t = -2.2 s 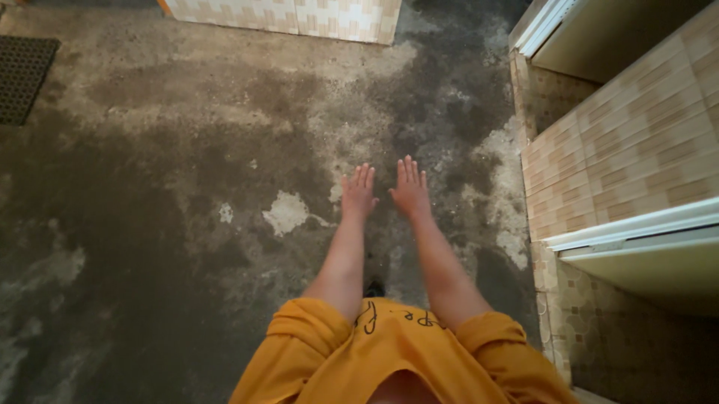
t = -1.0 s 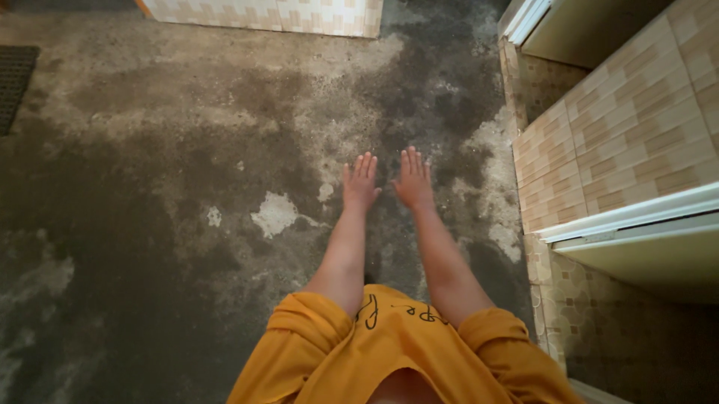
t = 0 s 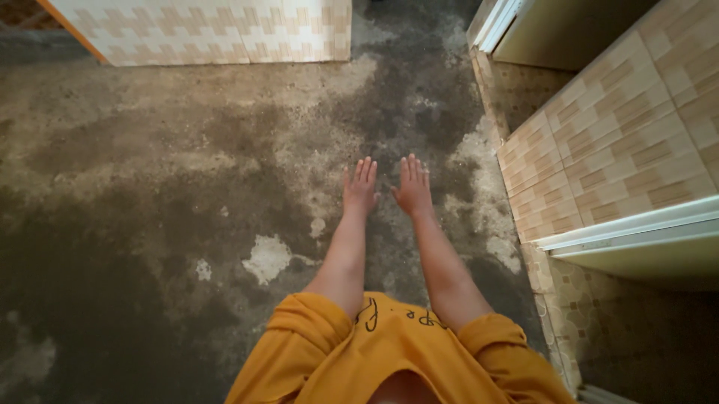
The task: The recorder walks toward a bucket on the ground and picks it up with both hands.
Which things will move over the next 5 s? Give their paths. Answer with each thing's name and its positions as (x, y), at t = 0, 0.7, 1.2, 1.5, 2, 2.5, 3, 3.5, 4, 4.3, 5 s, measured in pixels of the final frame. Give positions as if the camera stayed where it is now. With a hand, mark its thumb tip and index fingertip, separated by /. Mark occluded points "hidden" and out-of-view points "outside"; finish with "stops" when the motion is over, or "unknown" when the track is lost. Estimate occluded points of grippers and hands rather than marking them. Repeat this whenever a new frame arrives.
left hand: (379, 195)/(374, 159) (371, 179)/(366, 143) (374, 180)/(369, 144) (377, 174)/(371, 139) (389, 159)/(380, 126) (392, 154)/(380, 122) (396, 154)/(385, 122) (404, 155)/(396, 120) (402, 150)/(395, 116) (396, 134)/(387, 100) (397, 109)/(392, 74)
right hand: (391, 186)/(405, 155) (383, 170)/(396, 138) (385, 171)/(398, 140) (389, 165)/(400, 133) (400, 147)/(409, 114) (401, 141)/(408, 107) (404, 139)/(412, 106) (416, 140)/(425, 107) (413, 138)/(423, 105) (407, 122)/(416, 90) (408, 100)/(421, 68)

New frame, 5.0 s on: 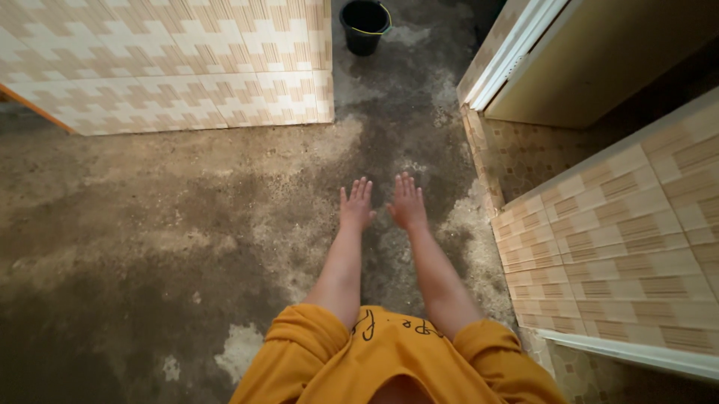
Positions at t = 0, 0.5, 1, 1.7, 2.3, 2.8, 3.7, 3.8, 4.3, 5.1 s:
left hand: (375, 213)/(369, 178) (371, 208)/(365, 174) (371, 205)/(366, 170) (396, 184)/(389, 150) (407, 169)/(400, 136) (406, 170)/(400, 137) (407, 157)/(404, 123) (408, 152)/(405, 118) (407, 135)/(405, 101) (402, 128)/(401, 96)
right hand: (387, 205)/(400, 173) (382, 198)/(396, 167) (384, 194)/(396, 162) (406, 174)/(419, 143) (416, 162)/(426, 130) (417, 162)/(427, 131) (420, 151)/(432, 119) (422, 146)/(433, 115) (418, 131)/(433, 101) (413, 123)/(427, 94)

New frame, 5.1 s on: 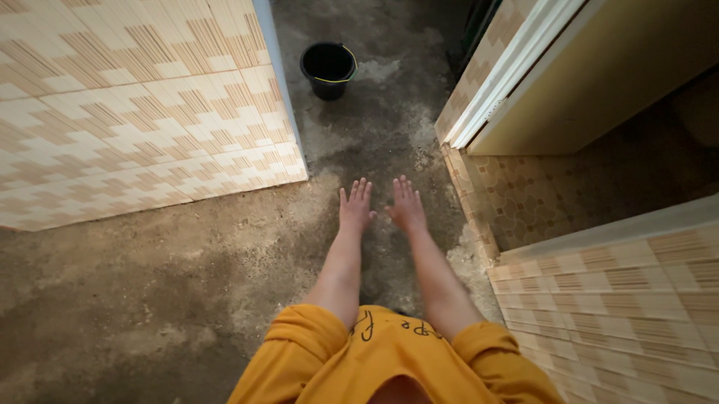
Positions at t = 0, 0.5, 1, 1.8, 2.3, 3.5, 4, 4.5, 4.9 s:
left hand: (375, 213)/(369, 179) (372, 204)/(364, 171) (380, 173)/(370, 140) (385, 160)/(373, 129) (387, 159)/(374, 128) (375, 110)/(365, 76) (362, 97)/(352, 63) (362, 90)/(350, 57) (369, 78)/(356, 45)
right hand: (385, 207)/(397, 176) (383, 198)/(393, 166) (391, 164)/(398, 132) (395, 151)/(400, 119) (396, 150)/(400, 120) (387, 110)/(394, 79) (374, 96)/(381, 65) (375, 89)/(379, 57) (382, 74)/(384, 43)

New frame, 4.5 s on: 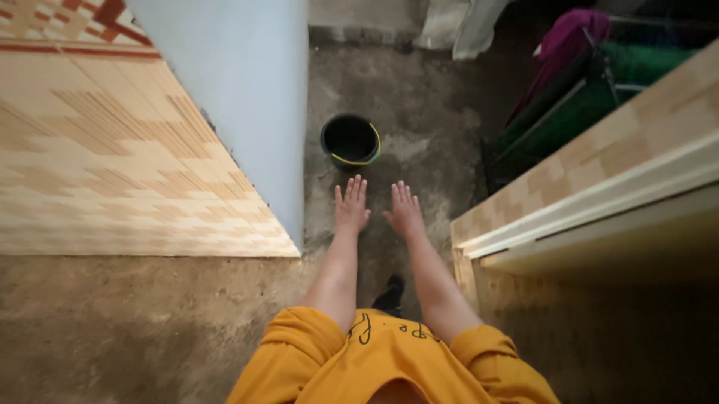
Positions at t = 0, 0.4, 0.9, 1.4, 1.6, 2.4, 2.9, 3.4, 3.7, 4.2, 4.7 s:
left hand: (370, 212)/(363, 177) (381, 196)/(374, 163) (389, 190)/(379, 158) (388, 177)/(377, 147) (389, 178)/(378, 148) (391, 158)/(383, 127) (390, 145)/(382, 112) (382, 131)/(367, 99) (382, 113)/(366, 84) (367, 67)/(361, 43) (377, 83)/(362, 55)
right hand: (384, 213)/(396, 182) (396, 196)/(405, 165) (402, 189)/(408, 158) (397, 173)/(407, 147) (397, 172)/(405, 147) (400, 162)/(409, 132) (400, 149)/(409, 118) (391, 130)/(401, 100) (382, 108)/(395, 83) (381, 58)/(395, 31) (380, 70)/(386, 39)

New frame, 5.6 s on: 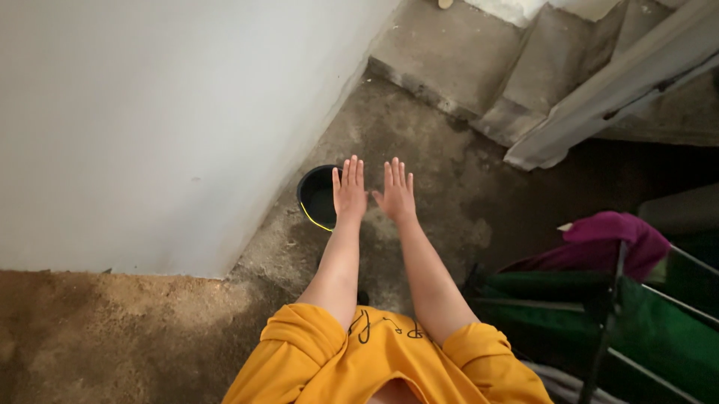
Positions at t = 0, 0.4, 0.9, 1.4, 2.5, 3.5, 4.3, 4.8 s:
left hand: (367, 191)/(359, 158) (366, 186)/(357, 154) (351, 180)/(341, 147) (330, 166)/(319, 136) (297, 158)/(269, 133) (288, 201)/(253, 188) (298, 217)/(265, 205) (300, 222)/(266, 211)
right hand: (373, 192)/(389, 160) (371, 189)/(385, 155) (358, 181)/(369, 146) (342, 168)/(347, 133) (308, 152)/(296, 116) (296, 190)/(272, 162) (305, 208)/(283, 180) (309, 213)/(286, 184)

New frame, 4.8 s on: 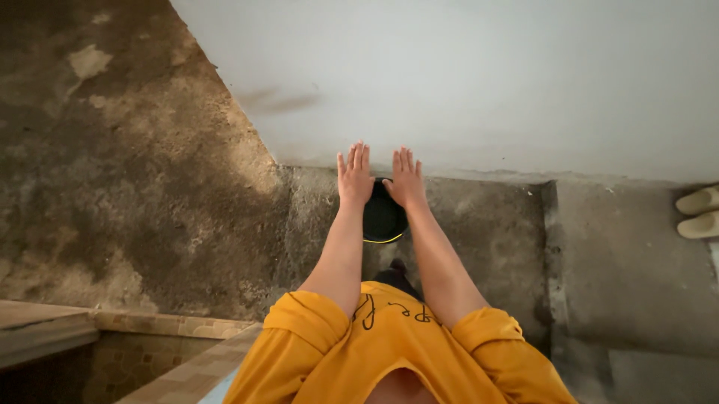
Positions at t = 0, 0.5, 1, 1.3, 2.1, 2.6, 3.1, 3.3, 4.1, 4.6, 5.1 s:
black bucket with yellow handle: (379, 210) (379, 210) (379, 210) (379, 210) (379, 210) (379, 210) (379, 210) (379, 210) (371, 239) (354, 249) (335, 258)
left hand: (372, 177)/(365, 143) (400, 174)/(396, 140) (380, 207)/(368, 175) (371, 218)/(355, 187) (380, 250)/(367, 225) (375, 268)/(367, 250) (376, 281)/(371, 265) (377, 287)/(372, 272) (376, 279)/(373, 279) (360, 269)/(359, 268) (336, 260)/(336, 254)
right hand: (383, 181)/(397, 148) (415, 178)/(430, 143) (392, 205)/(398, 172) (380, 217)/(384, 183) (378, 256)/(384, 226) (382, 275)/(384, 251) (382, 289)/(383, 265) (385, 300)/(382, 277) (386, 282)/(386, 281) (371, 268)/(371, 267) (347, 245)/(348, 246)

